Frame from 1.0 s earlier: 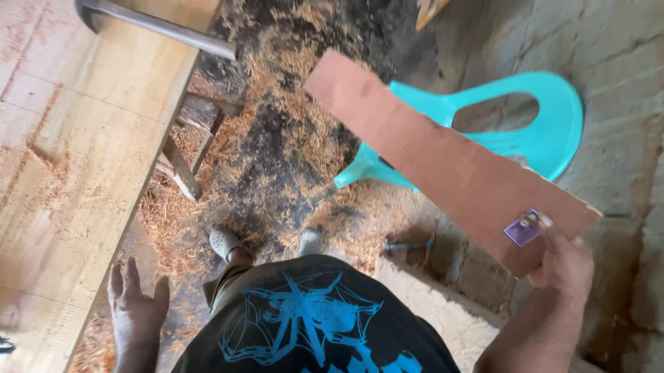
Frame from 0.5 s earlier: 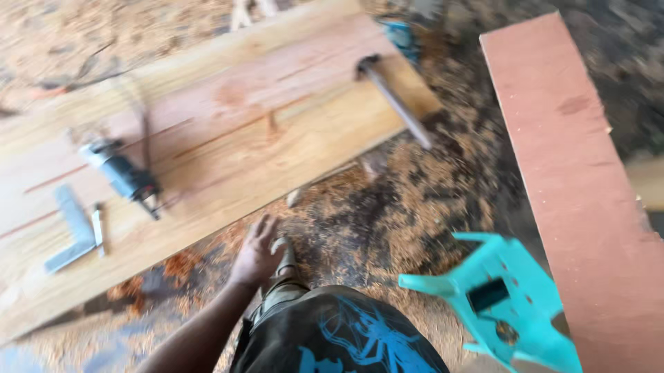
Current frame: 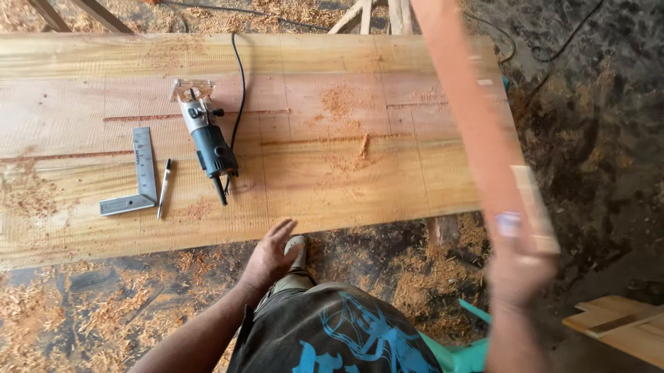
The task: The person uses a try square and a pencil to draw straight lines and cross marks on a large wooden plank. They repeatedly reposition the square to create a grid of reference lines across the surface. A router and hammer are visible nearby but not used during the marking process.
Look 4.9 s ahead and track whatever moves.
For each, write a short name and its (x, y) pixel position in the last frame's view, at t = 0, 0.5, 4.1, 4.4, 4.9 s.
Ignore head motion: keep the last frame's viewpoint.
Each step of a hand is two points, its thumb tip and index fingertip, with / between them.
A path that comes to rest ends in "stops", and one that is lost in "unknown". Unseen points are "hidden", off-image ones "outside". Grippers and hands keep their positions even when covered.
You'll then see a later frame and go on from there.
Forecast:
reddish-brown plywood strip: (479, 114) (319, 104) (493, 57) (579, 137) (390, 194)
left hand: (301, 244)/(292, 222) (326, 198)/(328, 199) (273, 257)/(253, 247) (250, 280)/(229, 271) (216, 320)/(192, 316)
right hand: (504, 228)/(512, 223) (346, 241)/(344, 216) (538, 110)/(536, 113) (587, 150)/(572, 156) (413, 256)/(421, 261)

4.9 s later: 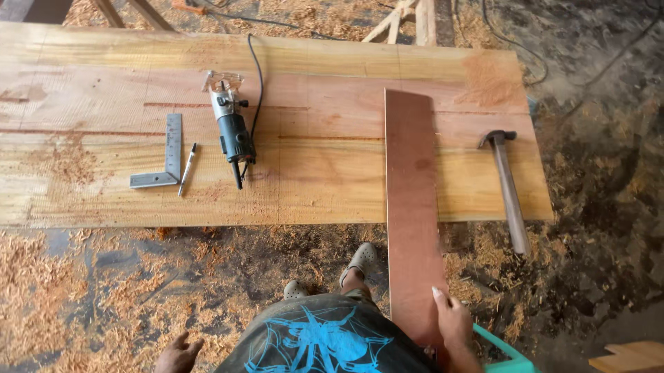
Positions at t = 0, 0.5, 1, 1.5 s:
reddish-brown plywood strip: (413, 212) (426, 101) (371, 133) (366, 130)
left hand: (213, 327)/(190, 320) (251, 266)/(234, 253) (337, 229)/(322, 217) (350, 236)/(339, 239)
right hand: (434, 283)/(443, 290) (431, 185)/(435, 181) (399, 221)/(412, 202) (383, 239)/(395, 212)

